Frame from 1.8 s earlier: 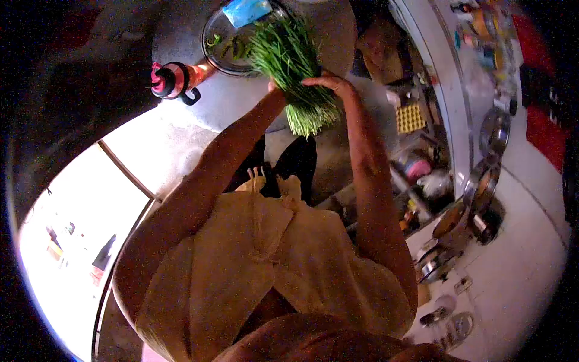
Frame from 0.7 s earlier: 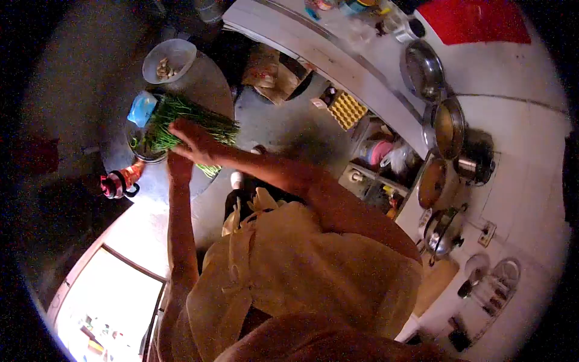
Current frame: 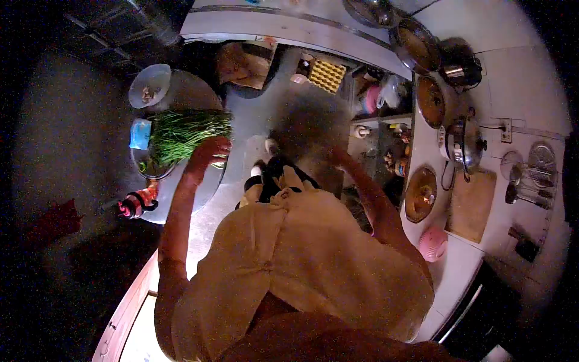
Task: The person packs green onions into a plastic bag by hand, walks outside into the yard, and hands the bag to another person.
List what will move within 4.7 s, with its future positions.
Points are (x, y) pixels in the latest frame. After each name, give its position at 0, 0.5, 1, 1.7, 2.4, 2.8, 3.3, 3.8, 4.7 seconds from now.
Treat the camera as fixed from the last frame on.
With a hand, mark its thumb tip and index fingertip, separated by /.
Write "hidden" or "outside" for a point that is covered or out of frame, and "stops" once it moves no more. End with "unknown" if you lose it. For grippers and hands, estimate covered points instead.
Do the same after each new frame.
small clear plastic bag: outside outside outside (299, 8) (303, 2) (299, 12) (307, 9) hidden hidden
left hand: (217, 145)/(226, 141) (242, 141)/(239, 133) (289, 91)/(283, 88) (292, 82)/(285, 81) (283, 87)/(278, 88) (286, 101)/(282, 104) (278, 117)/(270, 117) (247, 135)/(241, 130) (356, 143)/(356, 136)
right hand: (326, 156)/(329, 151) (321, 96)/(323, 92) outside (310, 18)/(311, 15) outside (287, 4)/outside (300, 43)/(293, 39) (357, 150)/(356, 149) (358, 202)/(357, 200)

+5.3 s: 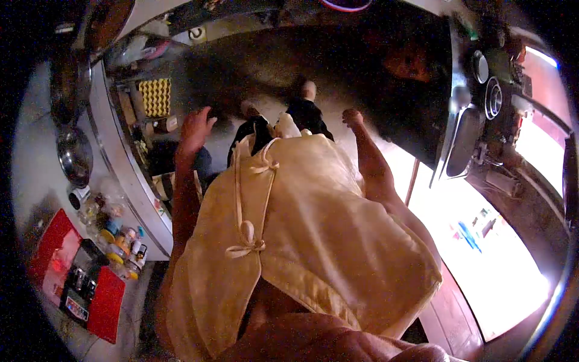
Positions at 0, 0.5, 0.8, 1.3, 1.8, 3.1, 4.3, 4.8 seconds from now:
plastic bag with yellow smiley print: hidden hidden hidden hidden hidden (429, 91) (426, 127) (453, 137)
left hand: (211, 120)/(206, 110) (357, 95)/(357, 84) (396, 90)/(395, 82) (413, 46)/(410, 42) (408, 20)/(409, 18) (433, 78)/(434, 76) (437, 103)/(437, 104) (465, 129)/(461, 128)
right hand: (342, 116)/(341, 114) (384, 110)/(383, 108) (395, 134)/(393, 133) (384, 119)/(382, 119) (370, 122)/(367, 122) (419, 98)/(417, 94) (430, 151)/(430, 144) (445, 138)/(451, 138)

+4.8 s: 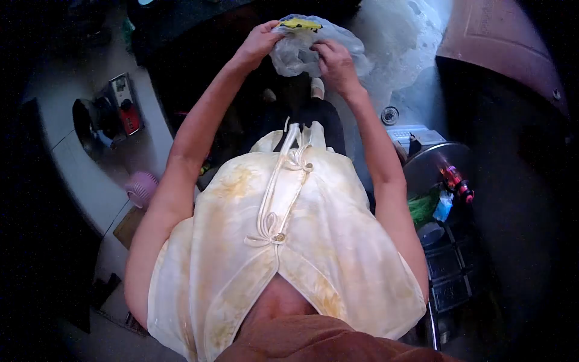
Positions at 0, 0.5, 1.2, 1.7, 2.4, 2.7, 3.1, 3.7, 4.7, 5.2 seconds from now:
large bunch of green onions: (422, 208) (422, 208) (422, 208) (422, 208) (422, 208) (405, 211) (400, 200) (390, 199) stops
plastic bag with yellow smiley print: (312, 47) (298, 63) (306, 78) (362, 123) (409, 213) (416, 186) (424, 203) (429, 213) (431, 203) (429, 197)
left hand: (287, 29)/(292, 28) (274, 86)/(277, 73) (261, 26)/(268, 28) (325, 84)/(330, 75) (429, 170)/(420, 166) (416, 138)/(410, 138) (428, 160)/(421, 157) (440, 174)/(434, 169) (424, 172)/(427, 163) (423, 165)/(424, 156)
right hand: (318, 59)/(315, 46) (350, 29)/(351, 14) (380, 111)/(376, 112) (371, 163)/(377, 159) (402, 229)/(402, 227) (408, 216)/(407, 224) (401, 206)/(405, 220) (405, 221)/(405, 228) (438, 215)/(448, 212) (426, 199)/(432, 200)

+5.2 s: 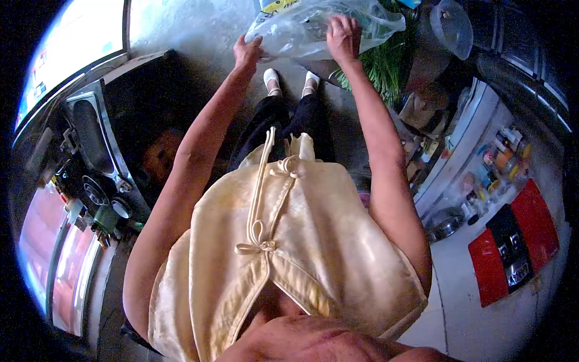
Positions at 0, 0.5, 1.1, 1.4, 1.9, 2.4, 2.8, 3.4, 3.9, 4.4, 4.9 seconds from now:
large bunch of green onions: (380, 62) (380, 62) (380, 62) (380, 62) (380, 62) (380, 62) (380, 62) (380, 62) (404, 72) stops
plastic bag with yellow smiley print: (312, 29) (199, 43) (90, 96) (75, 119) (118, 89) (285, 45) (331, 43) (363, 48) stops
left hand: (261, 38)/(254, 34) (150, 74)/(147, 69) (96, 126)/(83, 130) (63, 144)/(54, 145) (90, 114)/(88, 103) (228, 52)/(232, 54) (267, 47)/(244, 46) (299, 61)/(305, 62) (385, 64)/(366, 65) (371, 63)/(368, 60) (366, 64)/(359, 55)
right hand: (329, 28)/(330, 17) (271, 7)/(267, 2) (133, 6)/(120, 3) unknown

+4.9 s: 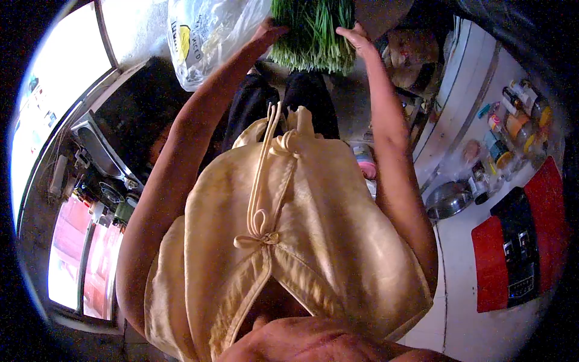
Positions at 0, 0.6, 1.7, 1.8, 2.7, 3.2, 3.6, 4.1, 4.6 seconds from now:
large bunch of green onions: (312, 29) (306, 30) (314, 30) (315, 30) (315, 28) (307, 24) (306, 22) (295, 14) (295, 14)
small bunch of green onions: hidden (353, 29) (349, 22) (347, 22) (361, 19) (354, 20) (355, 18) (355, 19) (367, 22)
left hand: (287, 31)/(283, 23) (287, 32)/(279, 23) (317, 29)/(297, 22) (317, 26)/(296, 18) (312, 32)/(292, 17) (309, 36)/(279, 14) (312, 35)/(277, 12) (309, 23)/(294, 9) (314, 26)/(289, 8)
right hand: (334, 31)/(350, 20) (352, 23)/(377, 18) (340, 35)/(363, 16) (343, 29)/(361, 15) (348, 34)/(380, 18) (333, 33)/(370, 18) (338, 35)/(367, 19) (355, 30)/(366, 19) (362, 32)/(373, 27)

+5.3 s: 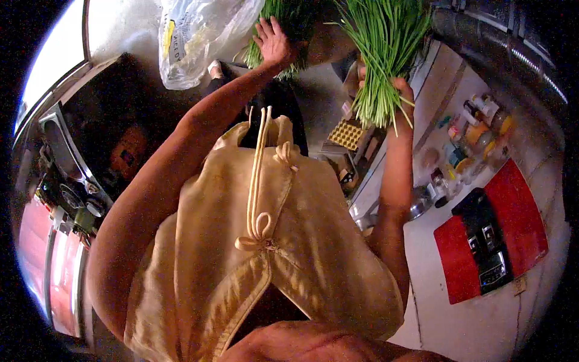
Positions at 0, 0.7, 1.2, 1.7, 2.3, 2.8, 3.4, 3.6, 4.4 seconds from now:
small bunch of green onions: (385, 52) (224, 23) (194, 35) (200, 75) (210, 28) (166, 53) (91, 106) (98, 101) (85, 116)
plastic bag with yellow smiley print: (201, 38) (201, 38) (201, 38) (195, 26) (201, 24) (176, 49) (109, 92) (115, 93) (96, 106)
left hand: (296, 38)/(272, 18) (227, 18)/(221, 8) (164, 43)/(183, 25) (171, 71)/(165, 66) (160, 86)/(158, 77) (166, 95)/(172, 89) (70, 117)/(71, 109) (63, 134)/(63, 123) (82, 155)/(81, 152)
right hand: (394, 80)/(371, 63) (225, 43)/(229, 26) (183, 62)/(181, 53) (199, 98)/(200, 96) (189, 28)/(194, 25) (172, 44)/(175, 42) (127, 79)/(131, 64) (134, 61)/(130, 46) (73, 71)/(79, 62)

